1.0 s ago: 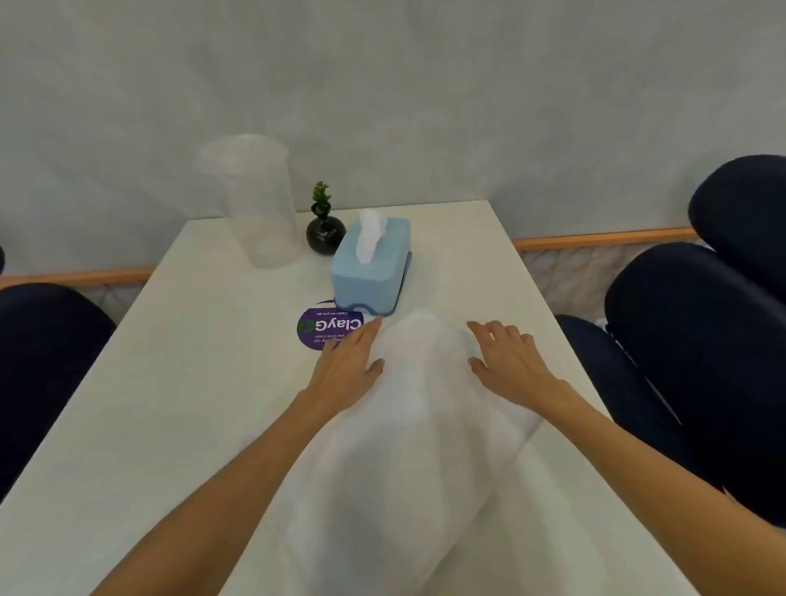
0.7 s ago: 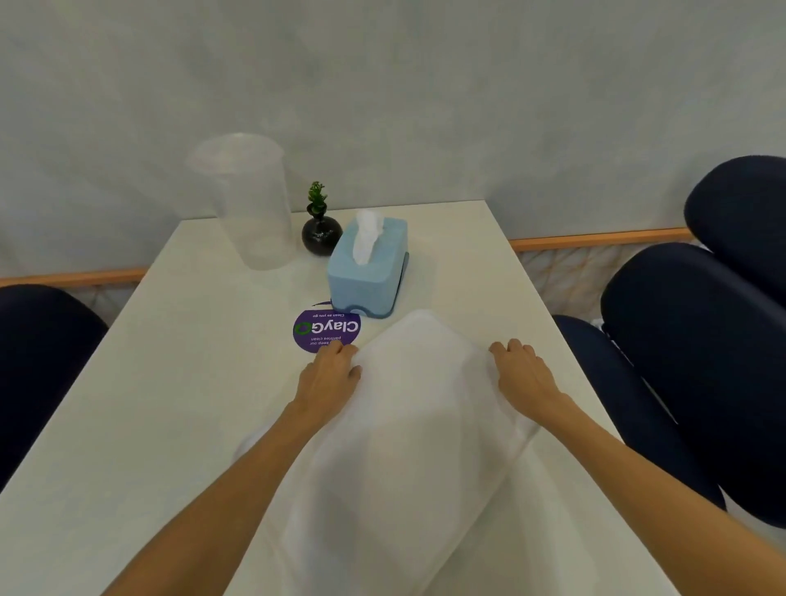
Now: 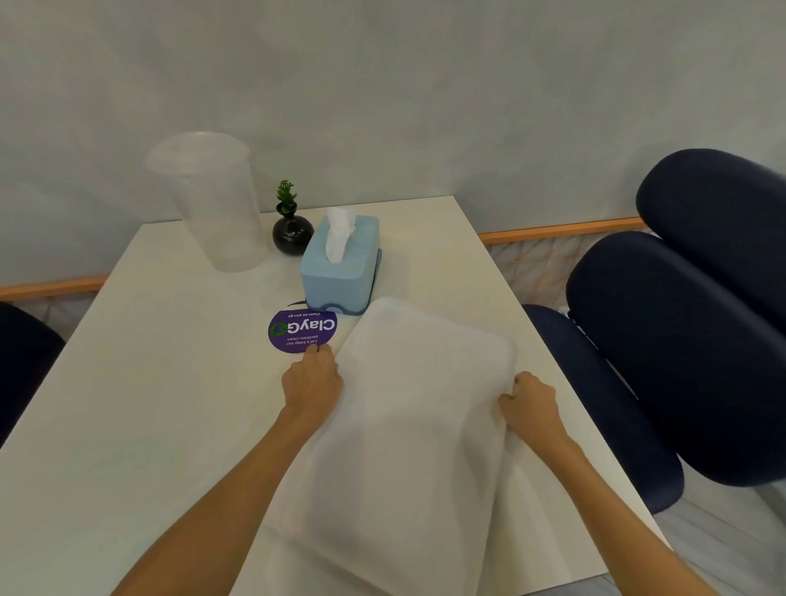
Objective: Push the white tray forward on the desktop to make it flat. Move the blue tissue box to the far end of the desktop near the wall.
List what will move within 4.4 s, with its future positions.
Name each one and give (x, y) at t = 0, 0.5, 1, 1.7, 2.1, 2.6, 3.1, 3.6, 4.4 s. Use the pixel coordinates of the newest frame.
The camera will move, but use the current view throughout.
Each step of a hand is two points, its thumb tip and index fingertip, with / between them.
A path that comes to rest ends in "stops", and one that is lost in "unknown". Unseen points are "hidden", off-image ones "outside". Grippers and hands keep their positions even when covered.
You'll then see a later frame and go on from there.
white plastic tray: (405, 433) (449, 405) (458, 388) (463, 379) stops
blue tissue box: (341, 263) (341, 263) (341, 263) (341, 263) (341, 263) (343, 263) (349, 247) (407, 219) (417, 203)
left hand: (331, 362)/(323, 357) (358, 372)/(352, 376) (378, 367)/(368, 366) (357, 351)/(339, 351) (313, 276)/(306, 297) (321, 277)/(322, 289) (325, 241)/(300, 256) (383, 205)/(363, 206) (391, 190)/(379, 198)
right hand: (509, 395)/(511, 396) (535, 352)/(527, 348) (535, 329)/(523, 329) (481, 279)/(476, 262) (379, 215)/(387, 211) (354, 220)/(363, 231) (372, 217)/(385, 219) (434, 212)/(448, 215) (440, 192)/(454, 199)

